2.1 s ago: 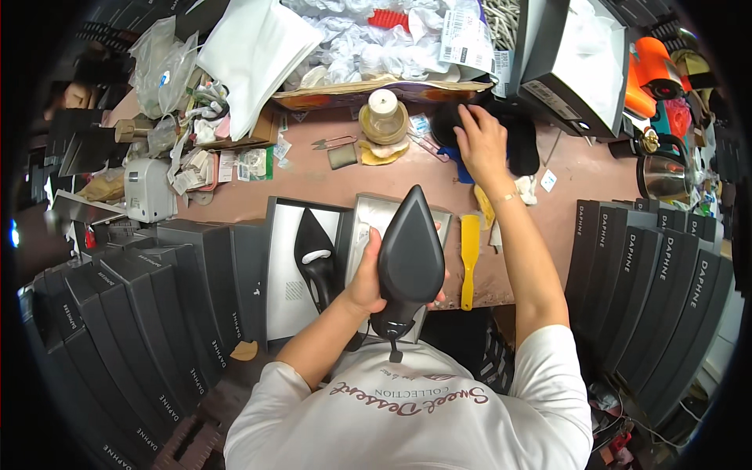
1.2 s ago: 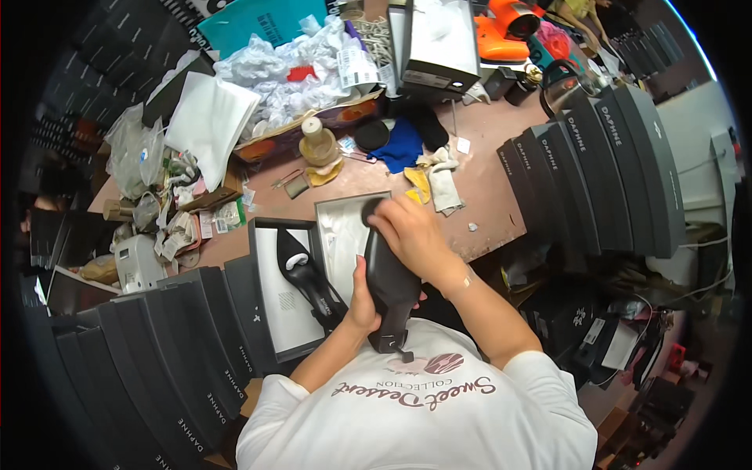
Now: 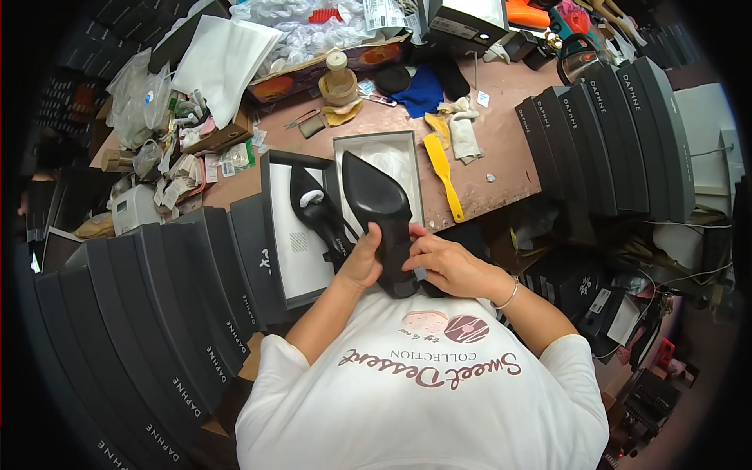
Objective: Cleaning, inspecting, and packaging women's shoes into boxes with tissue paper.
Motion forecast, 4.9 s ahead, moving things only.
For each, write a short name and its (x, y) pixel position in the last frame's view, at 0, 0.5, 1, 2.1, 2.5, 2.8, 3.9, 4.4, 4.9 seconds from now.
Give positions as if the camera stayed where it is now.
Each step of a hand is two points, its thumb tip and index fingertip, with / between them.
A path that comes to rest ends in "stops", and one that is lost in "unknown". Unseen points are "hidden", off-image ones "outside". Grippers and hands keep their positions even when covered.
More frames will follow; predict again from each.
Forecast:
black pointed high-heel shoe: (380, 217) (333, 196) (331, 188) (428, 145) (409, 149) (399, 179) (322, 174) (337, 215) (407, 195)
black oval polishing sponge: (432, 287) (428, 231) (392, 223) (475, 135) stops
left hand: (366, 209)/(410, 216) (356, 177)/(365, 181) (340, 193)/(351, 149) (355, 169)/(364, 157) (392, 265)/(374, 242) (389, 266)/(378, 261) (319, 178)/(333, 167) (332, 222)/(333, 202) (391, 235)/(383, 204)
right hand: (425, 273)/(411, 266) (440, 260)/(423, 244) (415, 256)/(395, 242) (420, 169)/(418, 155) (401, 169)/(398, 153) (397, 188)/(391, 176) (389, 237)/(357, 259) (386, 208)/(370, 188) (407, 265)/(416, 214)

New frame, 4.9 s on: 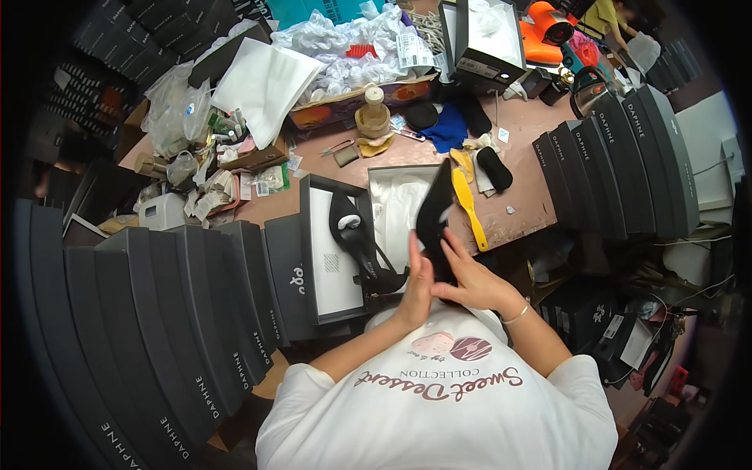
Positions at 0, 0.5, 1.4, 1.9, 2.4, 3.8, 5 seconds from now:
black pointed high-heel shoe: (436, 223) (508, 218) (495, 286) (468, 300) (446, 228) (469, 221) (545, 240)
white tissue shoe bag: (399, 206) (427, 206) (417, 222) (428, 224) (437, 225) (469, 228) (546, 240)
white tissue shoe bag: hidden hidden hidden hidden hidden (408, 229) (410, 194)
left hand: (421, 259)/(413, 231) (422, 231)/(414, 208) (381, 194)/(382, 188) (410, 213)/(406, 206) (429, 291)/(451, 283) (444, 313)/(457, 301) (405, 188)/(408, 184)
right hand: (434, 287)/(443, 242) (498, 263)/(495, 236) (521, 305)/(482, 266) (503, 332)/(457, 283) (417, 244)/(433, 213) (447, 239)/(467, 207) (534, 262)/(524, 241)

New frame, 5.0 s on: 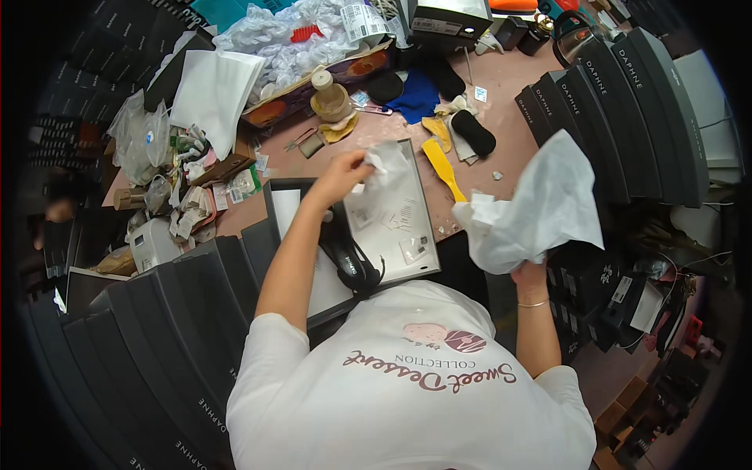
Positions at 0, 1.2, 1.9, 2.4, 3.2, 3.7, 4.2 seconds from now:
black pointed high-heel shoe: (535, 211) (354, 206) stops
black pointed high-heel shoe: (341, 244) hidden (323, 245) (350, 242) (386, 230) (361, 222) (379, 208)
black oval polishing sponge: (472, 133) (472, 133) (472, 133) (472, 133) (455, 146) (443, 157) (463, 142)
white tissue shoe bag: (535, 211) (354, 206) stops
white tissue shoe bag: (378, 176) (304, 239) (242, 280) (298, 227) (338, 222) (384, 204) (359, 200)
left hand: (373, 170)/(377, 165) (296, 284)/(268, 259) (241, 273)/(222, 261) (309, 224)/(336, 207) (348, 225)/(379, 211) (318, 198)/(359, 184) (327, 197)/(358, 183)
right hand: (523, 236)/(512, 211) (324, 222)/(327, 218) (361, 305)/(359, 291) (401, 330)/(386, 307) (394, 250)/(382, 230) (445, 173)/(444, 143) (410, 295)/(401, 250)

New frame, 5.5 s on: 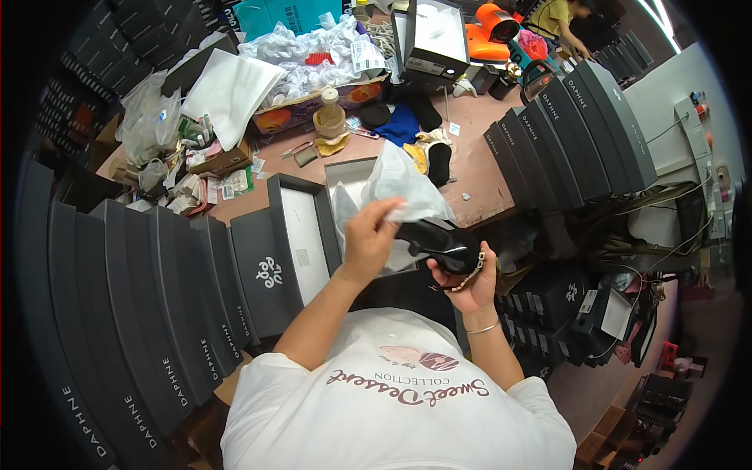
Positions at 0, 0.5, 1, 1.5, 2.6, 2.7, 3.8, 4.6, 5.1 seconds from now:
black pointed high-heel shoe: (429, 233) (442, 221) (431, 241) (418, 243) (363, 201) (360, 200) (365, 214) (358, 209) (375, 183)
white tissue shoe bag: (399, 194) (440, 216) (442, 238) (423, 243) (363, 201) (362, 203) (367, 219) (363, 216) (376, 184)
left hand: (392, 220)/(399, 203) (441, 279)/(461, 263) (411, 213)/(417, 207) (385, 224)/(396, 219) (359, 227)/(359, 217) (350, 229)/(348, 216) (350, 234)/(361, 228) (361, 225)/(365, 226) (272, 237)/(270, 229)
right hand: (488, 240)/(455, 236) (426, 255)/(424, 234) (442, 259)/(439, 222) (461, 223)/(453, 209) (369, 211)/(387, 177) (368, 213)/(383, 179) (378, 195)/(367, 181) (379, 195)/(372, 178) (322, 265)/(321, 233)

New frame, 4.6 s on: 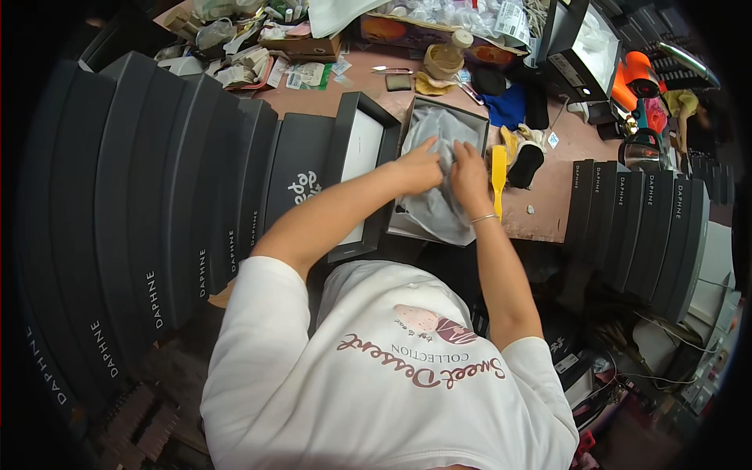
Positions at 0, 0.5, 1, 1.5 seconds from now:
black pointed high-heel shoe: (439, 174) (489, 171) stops
white tissue shoe bag: (438, 182) (494, 176) stops
dark gray shoebox lid: (361, 170) (364, 181) (421, 164) (391, 154)
left hand: (423, 183)/(426, 186) (331, 156)/(329, 144) (440, 199)/(411, 138) (398, 175)/(383, 130)
right hand: (456, 164)/(458, 143) (371, 211)/(383, 174) (450, 180)/(449, 162) (435, 206)/(462, 195)

